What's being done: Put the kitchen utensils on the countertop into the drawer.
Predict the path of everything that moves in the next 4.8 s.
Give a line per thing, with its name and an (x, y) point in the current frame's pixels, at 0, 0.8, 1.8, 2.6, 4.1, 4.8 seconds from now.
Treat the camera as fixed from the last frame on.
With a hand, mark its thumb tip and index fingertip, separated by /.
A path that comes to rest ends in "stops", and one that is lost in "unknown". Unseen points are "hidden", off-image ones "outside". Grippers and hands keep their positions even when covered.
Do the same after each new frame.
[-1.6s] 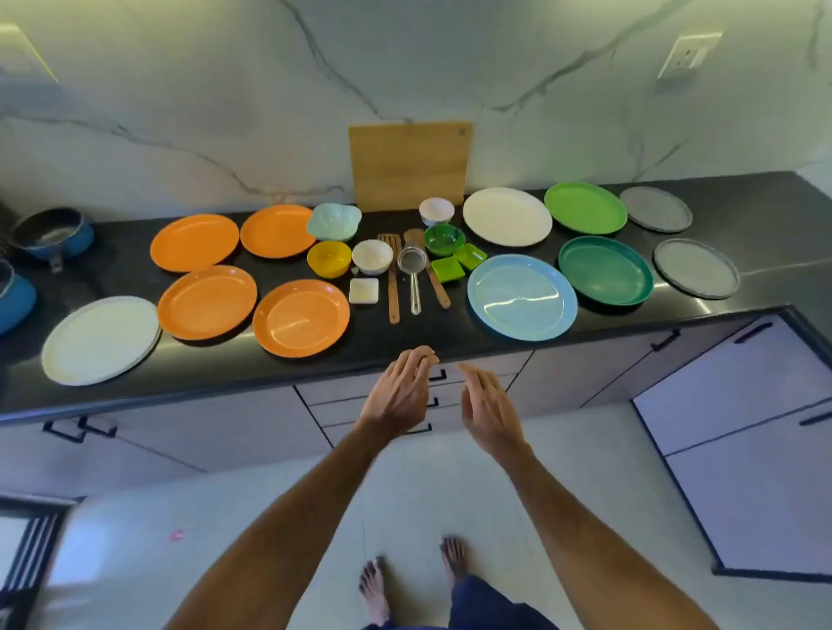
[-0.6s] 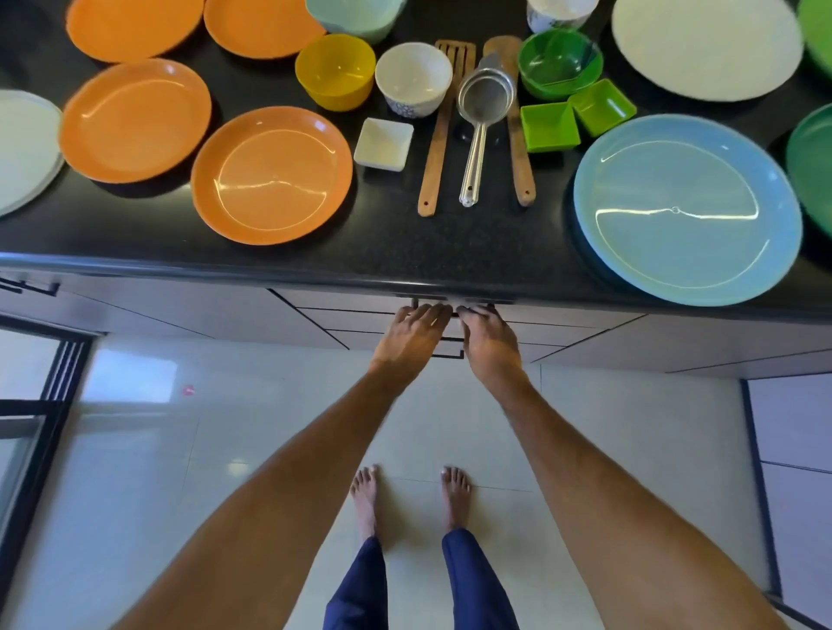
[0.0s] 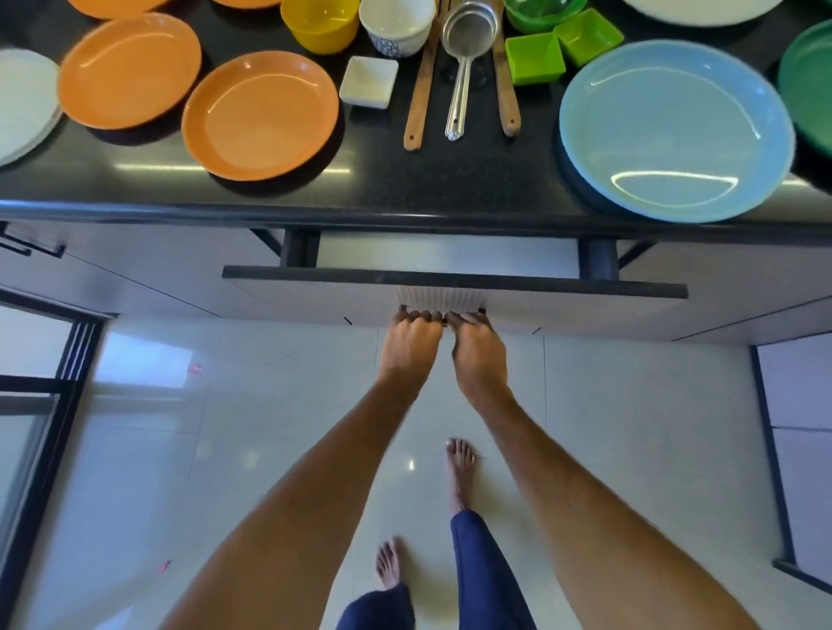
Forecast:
kitchen drawer: (451, 270) (443, 345) (441, 381) (440, 400) stops
slotted wooden spatula: (425, 71) (425, 71) (425, 71) (425, 71) (437, 102) (428, 77)
solid wooden spatula: (503, 71) (503, 71) (503, 71) (503, 71) (497, 129) (512, 76)
left hand: (433, 335)/(433, 320) (421, 543)/(425, 526) (404, 608)/(414, 589) (448, 312)/(441, 343) (428, 170)/(411, 167) (411, 61)/(404, 106)
right hand: (468, 335)/(453, 322) (452, 529)/(442, 500) (436, 612)/(440, 607) (505, 349)/(502, 353) (478, 198)/(495, 196) (524, 79)/(513, 121)

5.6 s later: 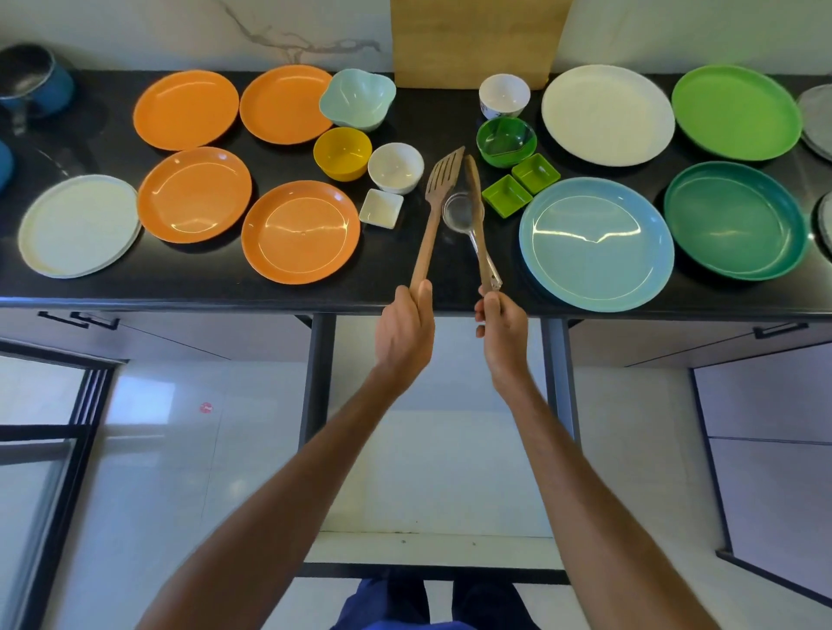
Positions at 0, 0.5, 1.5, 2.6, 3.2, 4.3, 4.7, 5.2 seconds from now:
slotted wooden spatula: (433, 218) (446, 348) (418, 375) (423, 332) (423, 332) (414, 367) stops
solid wooden spatula: (478, 227) (471, 358) (469, 369) (462, 367) stops
metal tea strainer: (464, 221) (464, 221) (464, 221) (464, 221) (468, 255) (445, 375) (436, 379) (442, 386)
left hand: (423, 283)/(422, 310) (424, 447)/(423, 456) (412, 432)/(403, 425) (443, 350)/(448, 343) (424, 355)/(427, 313) (403, 435)/(409, 408) (411, 438)/(428, 405) (424, 431)/(439, 410)
right hand: (491, 297)/(475, 302) (471, 461)/(473, 445) (467, 427)/(475, 422) (488, 306)/(487, 298) (464, 310)/(484, 293) (445, 423)/(456, 408) (437, 421)/(449, 411) (443, 429)/(450, 432)

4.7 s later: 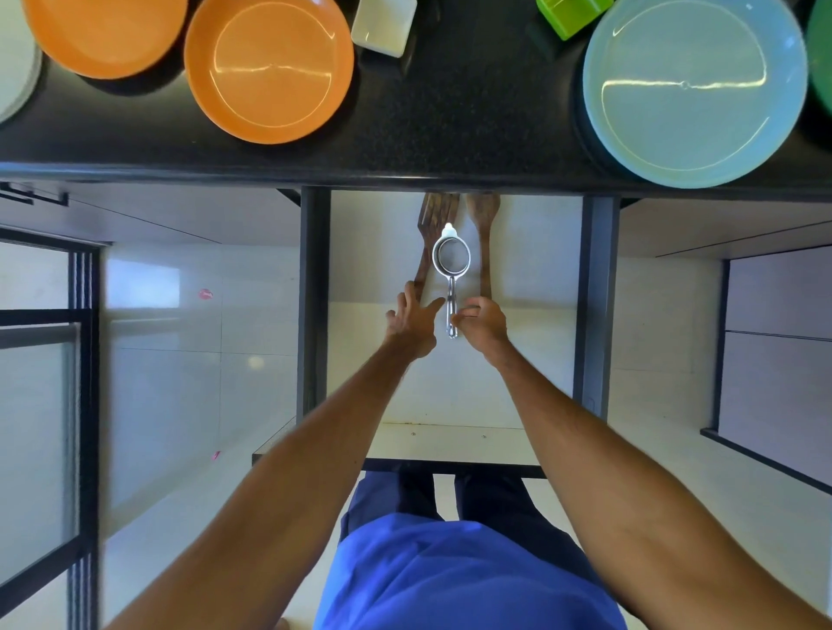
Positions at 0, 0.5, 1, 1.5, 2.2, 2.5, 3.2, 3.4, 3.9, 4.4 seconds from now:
small green square dish: (569, 13) (569, 13) (569, 13) (569, 13) (569, 13) (569, 13) (569, 13) (569, 13) (531, 16) (497, 52)
left hand: (422, 335)/(441, 300) (436, 328)/(453, 305) (425, 334)/(443, 308) (400, 340)/(411, 317) (422, 340)/(432, 317) (426, 312)/(435, 284) (445, 152)/(455, 104) (462, 137)/(465, 82) (497, 86)/(504, 15) (523, 85)/(476, 63)
right hand: (451, 318)/(465, 306) (457, 326)/(464, 328) (444, 316)/(457, 321) (481, 337)/(484, 324) (482, 330)/(487, 318) (482, 293)/(490, 287) (505, 145)/(521, 122) (520, 107)/(537, 76) (518, 38)/(522, 25) (577, 26)/outside

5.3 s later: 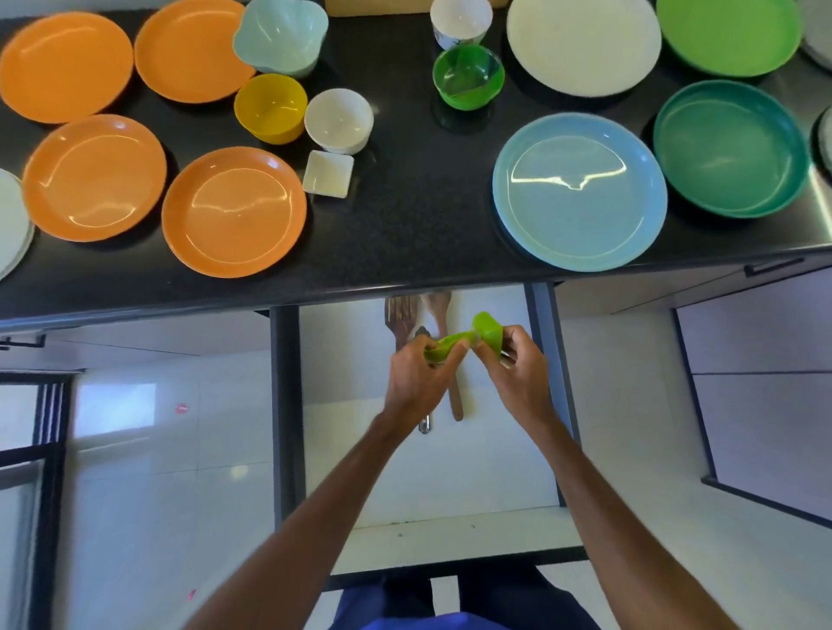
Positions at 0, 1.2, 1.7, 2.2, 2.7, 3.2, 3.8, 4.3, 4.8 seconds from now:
small green square dish: (449, 347) (473, 328) (474, 301) stops
small green square dish: (489, 331) (503, 332) (502, 298) stops
round green bowl: (468, 77) (468, 77) (468, 77) (468, 77) (468, 77) (464, 78) (433, 127) (423, 195) (488, 345)
white bowl with pink flowers: (462, 19) (462, 19) (462, 19) (462, 19) (462, 19) (462, 19) (462, 23) (482, 157) (548, 341)
left hand: (464, 341)/(443, 363) (472, 345)/(460, 308) (469, 313)/(464, 292) (468, 324)/(460, 290) (473, 243)/(474, 222) (450, 157)/(440, 90) (446, 164)/(427, 160) (452, 220)/(408, 230) (504, 374)/(473, 324)
right hand: (477, 344)/(488, 340) (500, 350)/(522, 326) (514, 313)/(516, 285) (504, 319)/(520, 294) (501, 245)/(505, 228) (463, 118)/(472, 110) (453, 66)/(470, 49) (485, 161)/(510, 187) (564, 349)/(552, 337)

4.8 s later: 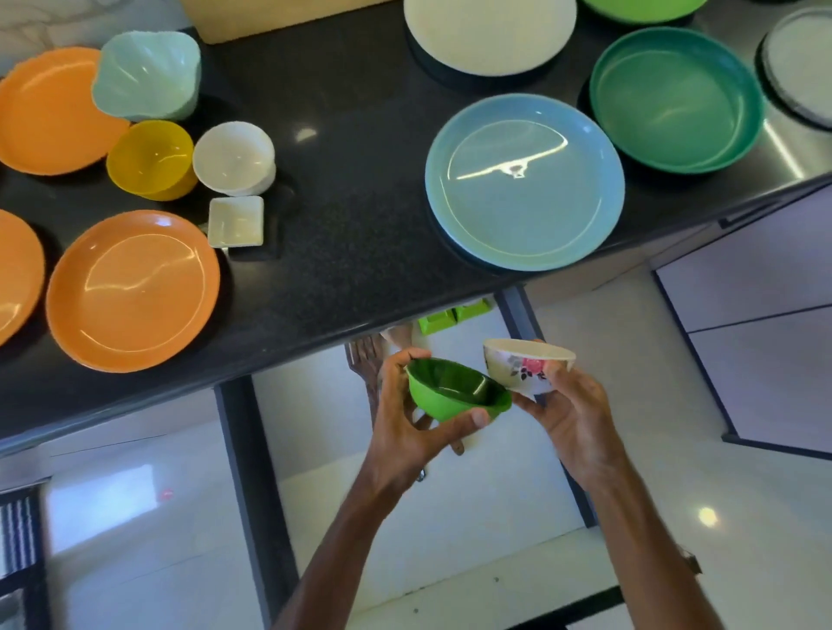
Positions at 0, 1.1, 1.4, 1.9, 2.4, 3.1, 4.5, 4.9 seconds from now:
round green bowl: (455, 390) (450, 373) (477, 407) (511, 413) (493, 402) (473, 410) stops
white bowl with pink flowers: (525, 366) (484, 345) stops
small white square dish: (237, 222) (237, 222) (237, 222) (237, 222) (237, 222) (237, 222) (277, 288) (294, 413)
white bowl with dark pattern: (235, 158) (235, 158) (235, 158) (235, 158) (235, 158) (235, 158) (317, 239) (352, 367)
left hand: (481, 421)/(435, 362) (467, 407)/(433, 340) (478, 443)/(460, 377) (504, 439)/(502, 389) (497, 440)/(486, 383) (447, 383)/(434, 354) (259, 277)/(266, 274) (298, 407)/(303, 389)
right hand: (545, 371)/(531, 352) (476, 377)/(496, 322) (514, 387)/(517, 360) (512, 426)/(528, 405) (501, 399)/(513, 381) (445, 371)/(456, 356) (302, 254)/(339, 247) (350, 390)/(359, 340)

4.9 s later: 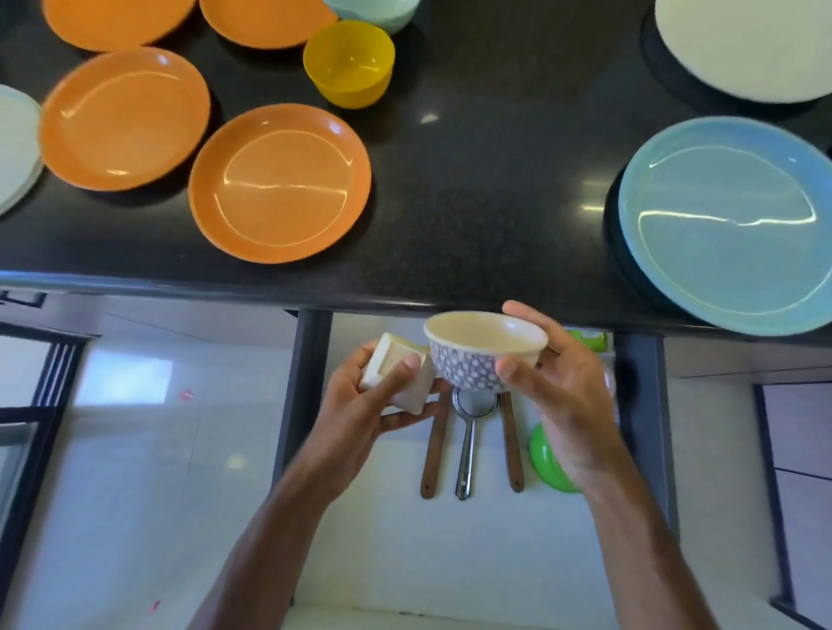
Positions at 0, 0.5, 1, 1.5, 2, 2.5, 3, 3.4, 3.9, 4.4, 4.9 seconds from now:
small white square dish: (398, 372) (377, 354) (369, 342) (362, 380) (381, 408) (538, 381) (537, 376) (526, 374) stops
white bowl with dark pattern: (482, 348) (431, 389) (409, 374) (391, 341) stops
left hand: (409, 367)/(411, 350) (396, 361)/(372, 335) (381, 367)/(356, 323) (359, 404)/(351, 354) (388, 436)/(372, 383) (533, 407)/(525, 355) (530, 398)/(533, 347) (531, 395)/(523, 343) (481, 356)/(486, 336) (402, 214)/(379, 153) (368, 92)/(338, 91)
right hand: (496, 372)/(498, 322) (433, 384)/(434, 376) (389, 387)/(421, 340) (378, 364)/(412, 311) (394, 345)/(420, 316) (571, 406)/(574, 392) (572, 406)/(574, 393) (556, 400)/(554, 388) (514, 363)/(507, 354) (442, 203)/(432, 175) (409, 71)/(418, 2)

